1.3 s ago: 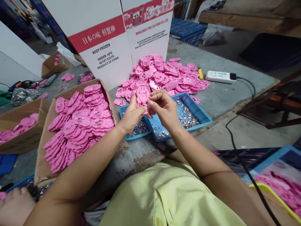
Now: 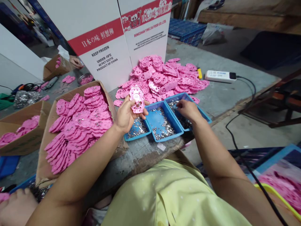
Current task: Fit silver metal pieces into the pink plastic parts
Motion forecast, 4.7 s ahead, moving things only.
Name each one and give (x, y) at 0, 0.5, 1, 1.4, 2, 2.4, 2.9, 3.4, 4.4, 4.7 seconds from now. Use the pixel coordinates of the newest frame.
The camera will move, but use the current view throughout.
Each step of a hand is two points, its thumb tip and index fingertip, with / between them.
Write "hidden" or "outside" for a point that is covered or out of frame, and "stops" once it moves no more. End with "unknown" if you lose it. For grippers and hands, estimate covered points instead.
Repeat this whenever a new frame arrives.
small silver metal piece: hidden hidden hidden hidden hidden hidden hidden (178, 101) (145, 110) (147, 106)
left hand: (137, 100)/(139, 94) (148, 108)/(142, 99) (153, 107)/(140, 99) (151, 106)/(138, 98) (143, 100)/(135, 98) (143, 101)/(135, 98) (142, 102)/(135, 98) (143, 101)/(136, 99) (150, 109)/(140, 99) (151, 107)/(140, 99)
right hand: (178, 109)/(175, 107) (167, 103)/(170, 104) (145, 107)/(146, 107) (147, 105)/(146, 110) (157, 105)/(156, 103) (177, 113)/(172, 112) (176, 106)/(176, 106) (177, 102)/(178, 101) (144, 110)/(149, 110) (144, 107)/(150, 106)

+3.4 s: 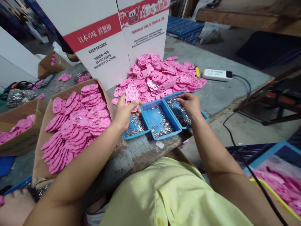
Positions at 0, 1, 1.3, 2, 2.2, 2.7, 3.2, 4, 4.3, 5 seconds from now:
pink plastic part: (132, 96) (137, 99) (136, 99) (136, 93) (136, 95) (136, 95) (136, 96) (132, 99) (132, 99) (134, 103)
small silver metal piece: (176, 99) (144, 108) (146, 104) (146, 98) (145, 98) (144, 99) (144, 100) hidden hidden hidden
left hand: (142, 99)/(134, 97) (149, 107)/(139, 97) (150, 105)/(138, 97) (145, 100)/(139, 83) (147, 105)/(138, 80) (148, 106)/(139, 80) (148, 107)/(140, 82) (143, 108)/(138, 90) (140, 107)/(136, 89) (145, 109)/(142, 97)
right hand: (176, 100)/(177, 100) (143, 108)/(148, 108) (143, 104)/(149, 104) (144, 97)/(148, 101) (143, 97)/(147, 103) (143, 99)/(147, 104) (142, 99)/(148, 103) (173, 110)/(170, 108) (171, 109)/(170, 108) (169, 99)/(169, 99)

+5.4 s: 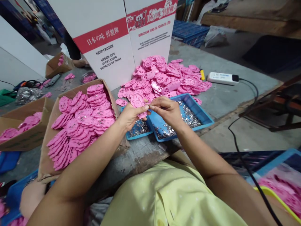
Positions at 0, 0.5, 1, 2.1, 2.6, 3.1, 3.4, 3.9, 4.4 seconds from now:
left hand: (155, 109)/(147, 102) (152, 109)/(145, 101) (150, 110)/(146, 102) (160, 113)/(146, 95) (159, 113)/(147, 96) (160, 113)/(147, 98) (160, 112)/(147, 98) (158, 111)/(146, 98) (156, 112)/(146, 97)
right hand: (149, 107)/(148, 108) (147, 107)/(143, 105) (149, 108)/(145, 109) (151, 101)/(155, 108) (149, 101)/(154, 108) (148, 102)/(154, 109) (148, 102)/(152, 108) (147, 102)/(152, 107) (146, 102)/(150, 106)

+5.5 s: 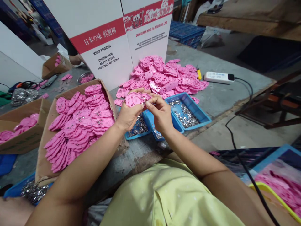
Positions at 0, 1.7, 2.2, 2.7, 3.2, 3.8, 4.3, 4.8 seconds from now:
pink plastic part: (137, 99) (84, 100) (80, 105) hidden hidden hidden hidden hidden
left hand: (149, 105)/(143, 89) (83, 97)/(79, 97) (76, 100)/(81, 95) (86, 90)/(87, 91) (134, 98)/(133, 95) (143, 100)/(140, 101) (140, 103)/(140, 100) (142, 104)/(140, 103)
right hand: (145, 103)/(147, 105) (156, 107)/(159, 108) (155, 109)/(158, 109) (154, 107)/(157, 109) (170, 87)/(168, 84) (159, 96)/(159, 97) (158, 110)/(156, 110) (157, 110)/(155, 111)

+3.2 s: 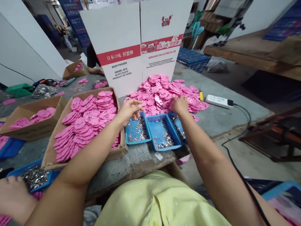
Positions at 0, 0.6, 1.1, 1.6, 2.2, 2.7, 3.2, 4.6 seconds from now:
pink plastic part: hidden hidden (141, 113) (142, 114) (144, 109) (142, 109) (139, 107) (136, 105)
small silver metal piece: hidden hidden hidden hidden (151, 117) (149, 114) (147, 113) (146, 111)
left hand: (141, 106)/(140, 104) (148, 110)/(145, 110) (145, 112)/(145, 109) (147, 113)/(145, 111) (152, 118)/(147, 112) (150, 117)/(145, 111) (149, 114)/(142, 106) (150, 109)/(140, 105)
right hand: (174, 102)/(173, 99) (162, 109)/(162, 109) (160, 121)/(158, 121) (159, 121)/(157, 122) (151, 117)/(152, 117) (151, 115)/(145, 115) (149, 118)/(145, 110) (149, 114)/(146, 112)

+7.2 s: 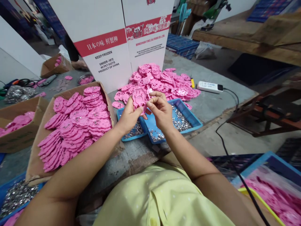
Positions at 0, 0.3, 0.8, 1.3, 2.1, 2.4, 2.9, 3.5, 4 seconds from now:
pink plastic part: (140, 99) (141, 99) (141, 100) (141, 101) (142, 103) (142, 103) (142, 104) stops
left hand: (148, 107)/(144, 97) (149, 107)/(145, 95) (148, 108)/(144, 97) (148, 109)/(144, 99) (148, 113)/(143, 89) (148, 112)/(146, 92) (146, 113)/(145, 91) (145, 115)/(144, 92) (147, 116)/(144, 92)

